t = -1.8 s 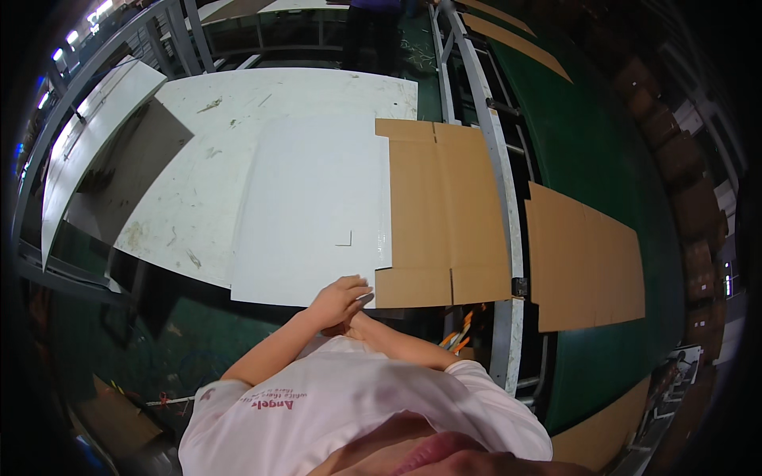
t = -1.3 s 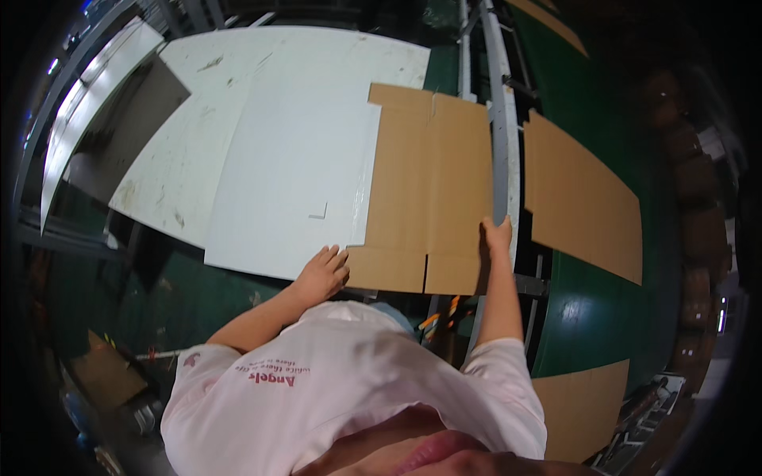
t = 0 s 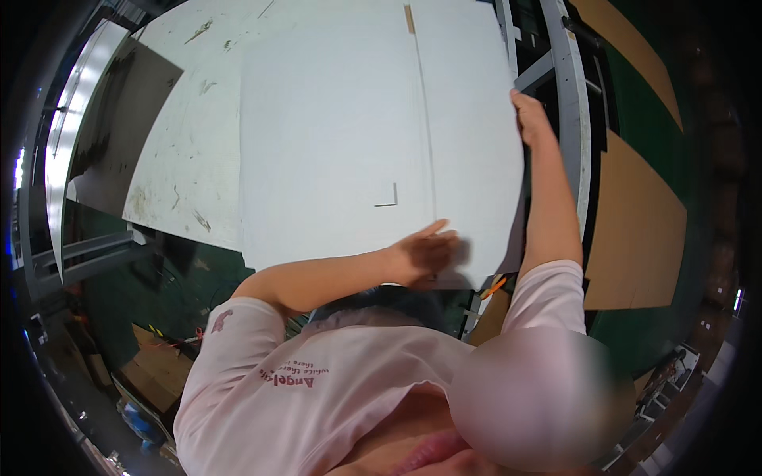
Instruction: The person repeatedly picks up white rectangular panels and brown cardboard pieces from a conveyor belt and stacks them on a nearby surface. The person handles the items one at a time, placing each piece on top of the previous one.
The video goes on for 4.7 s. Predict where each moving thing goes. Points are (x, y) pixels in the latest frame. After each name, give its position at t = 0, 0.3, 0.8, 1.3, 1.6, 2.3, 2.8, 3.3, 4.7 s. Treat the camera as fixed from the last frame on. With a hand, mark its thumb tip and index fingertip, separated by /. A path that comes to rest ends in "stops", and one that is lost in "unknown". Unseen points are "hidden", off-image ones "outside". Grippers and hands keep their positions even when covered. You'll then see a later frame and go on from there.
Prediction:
white and brown cardboard box blank: (381, 149) (388, 132) (379, 132) (388, 138) (386, 141) (371, 145) (371, 145) hidden hidden
white and brown cardboard box blank: hidden (617, 290) (617, 290) (617, 290) (617, 290) (619, 158) (596, 97) (439, 141) (394, 163)
left hand: (434, 278)/(443, 254) (461, 258)/(469, 247) (475, 263)/(489, 251) (417, 275)/(434, 257) (402, 270)/(421, 251) (403, 262)/(420, 243) (404, 267)/(422, 249) (406, 274)/(410, 262) (411, 277)/(417, 272)
right hand: (508, 89)/(498, 95) (518, 80)/(510, 90) (511, 85)/(515, 102) (500, 136)/(507, 139) (582, 314)/(596, 304) (636, 233)/(630, 232) (605, 159)/(599, 148) (404, 250)/(397, 238) (448, 186)/(460, 171)

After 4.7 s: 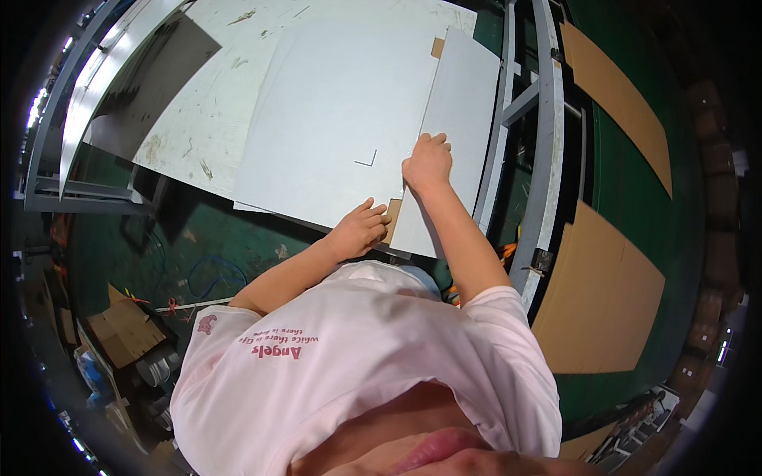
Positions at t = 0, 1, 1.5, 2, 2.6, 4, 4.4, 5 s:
white and brown cardboard box blank: (375, 131) (384, 142) (382, 143) (379, 145) (392, 146) hidden hidden hidden
white and brown cardboard box blank: hidden (606, 265) (606, 265) (606, 265) (606, 265) (388, 117) (386, 131) (387, 136)
left hand: (377, 238)/(383, 232) (284, 70)/(280, 89) (273, 74)/(263, 98) (317, 109)/(308, 95) (372, 244)/(387, 223) (384, 246)/(388, 223) (368, 251)/(377, 234) (377, 240)/(384, 220)
right hand: (419, 160)/(430, 149) (466, 133)/(469, 127) (458, 137)/(476, 135) (462, 132)/(481, 133) (483, 211)/(505, 207) (432, 191)/(436, 171) (381, 205)/(385, 204) (529, 179)/(527, 177)

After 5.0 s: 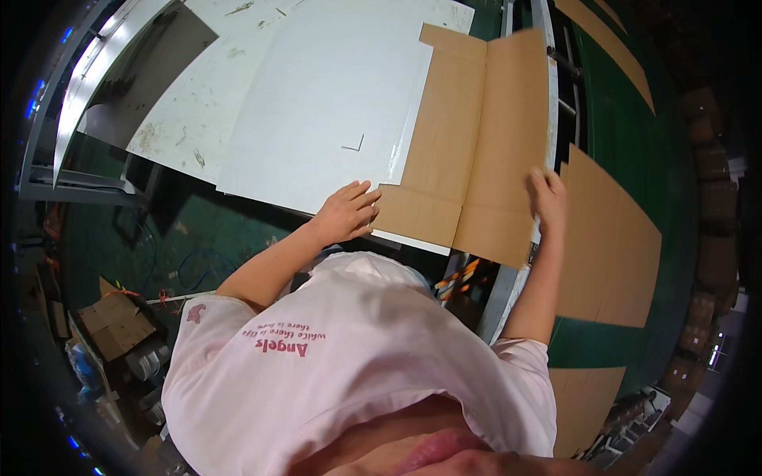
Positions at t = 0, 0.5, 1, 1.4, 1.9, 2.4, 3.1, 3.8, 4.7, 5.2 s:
white and brown cardboard box blank: (381, 125) (360, 122) (361, 130) (383, 116) (378, 111) (378, 111) hidden hidden hidden hidden
white and brown cardboard box blank: (586, 402) (586, 402) (586, 402) (586, 402) (629, 181) (586, 115) (385, 112) (379, 124) (364, 116) (372, 119)
left hand: (368, 228)/(375, 208) (373, 230)/(381, 199) (372, 232)/(383, 201) (354, 228)/(368, 196) (346, 234)/(359, 201) (353, 233)/(364, 199) (351, 239)/(354, 228) (371, 231)/(378, 220) (378, 234)/(376, 220) (387, 238)/(385, 230)
right hand: (524, 171)/(521, 170) (394, 169)/(408, 160) (478, 194)/(499, 186) (543, 307)/(563, 296) (625, 232)/(624, 232) (568, 156)/(568, 151) (333, 201)/(325, 202) (445, 227)/(444, 225) (399, 165)/(403, 156) (431, 186)/(453, 169)

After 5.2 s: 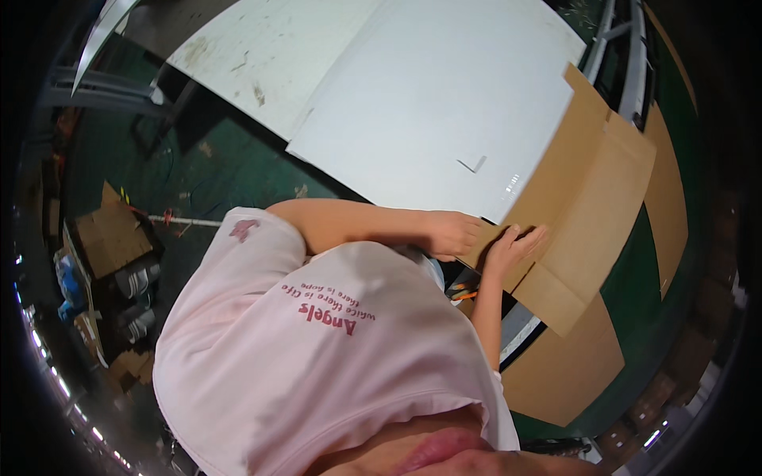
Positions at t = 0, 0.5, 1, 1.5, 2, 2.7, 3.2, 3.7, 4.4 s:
white and brown cardboard box blank: (482, 137) (477, 138) (486, 133) (476, 126) (486, 126) (466, 109) (464, 119) (467, 122) (436, 136)
left hand: (453, 257)/(454, 249) (441, 258)/(443, 254) (445, 250)/(462, 246) (449, 215)/(468, 205) (435, 214)/(459, 204) (444, 224)/(454, 207) (525, 53)/(521, 39) (555, 34)/(539, 25) (534, 39)/(533, 27)
right hand: (512, 226)/(535, 219) (506, 226)/(528, 224) (471, 213)/(504, 199) (472, 200)/(498, 190) (547, 237)/(567, 239) (493, 170)/(503, 169) (519, 154)/(563, 161) (526, 155)/(573, 171) (530, 151)/(568, 168)

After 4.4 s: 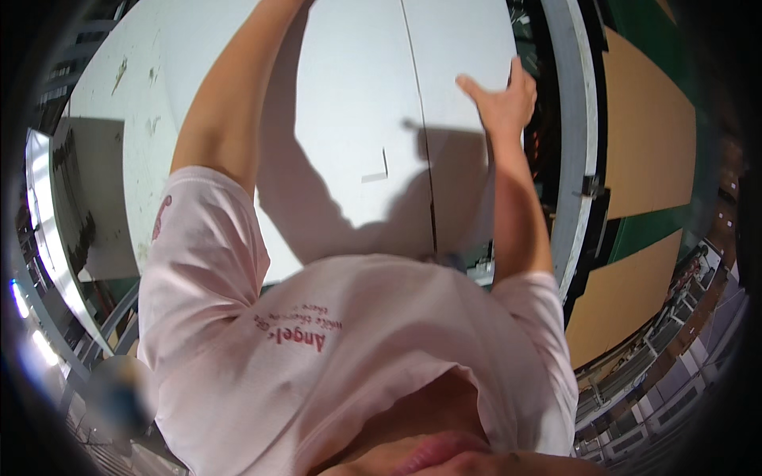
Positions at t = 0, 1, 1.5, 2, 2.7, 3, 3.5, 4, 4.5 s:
white and brown cardboard box blank: (363, 119) (335, 58) (326, 83) (326, 83) hidden hidden hidden hidden hidden
white and brown cardboard box blank: (619, 297) (666, 175) (645, 169) (692, 269) (423, 250) (426, 245) (443, 273) (369, 182) (398, 188)
left hand: outside (392, 243)/(404, 219) (390, 236)/(401, 213) (404, 231)/(414, 212) (394, 279)/(403, 270) (426, 246)/(435, 238) (421, 245)/(429, 243) (433, 252)/(428, 248) (402, 195)/(392, 176)
right hand: (455, 83)/(514, 60) (602, 206)/(616, 193) (622, 223)/(617, 221) (613, 196)/(615, 172) (364, 243)/(355, 245) (463, 272)/(454, 260) (597, 166)/(605, 141) (429, 149)/(431, 144) (413, 201)/(424, 164)

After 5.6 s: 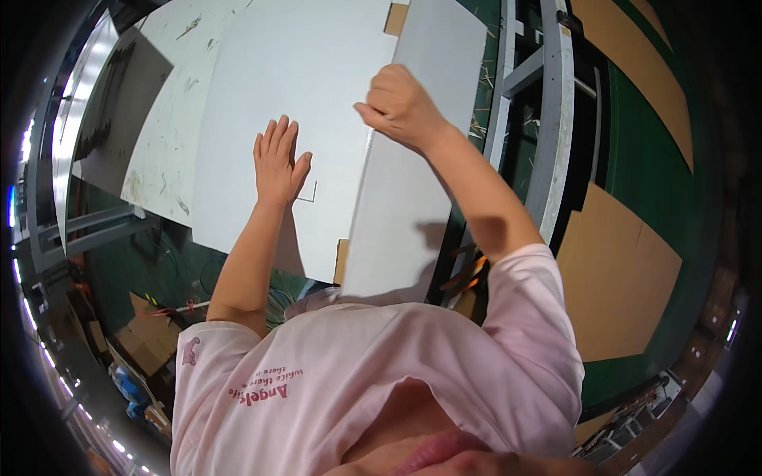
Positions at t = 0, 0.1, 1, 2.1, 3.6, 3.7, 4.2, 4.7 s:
white and brown cardboard box blank: (339, 149) (333, 145) (322, 165) (339, 121) hidden hidden hidden hidden
white and brown cardboard box blank: hidden hidden (496, 449) (650, 210) (360, 231) (360, 244) (374, 169) (307, 190)
left hand: (307, 154)/(294, 123) (307, 150)/(295, 121) (319, 148)/(311, 120) (311, 275)/(323, 251) (284, 295)/(289, 291) (318, 294)/(330, 285) (344, 272)/(355, 263) (350, 275)/(356, 266)
right hand: (358, 111)/(381, 112) (347, 116)/(364, 115) (351, 226)/(362, 199) (606, 218)/(617, 207) (309, 245)/(305, 240) (317, 249)/(313, 248) (551, 236)/(568, 226) (388, 176)/(394, 159)

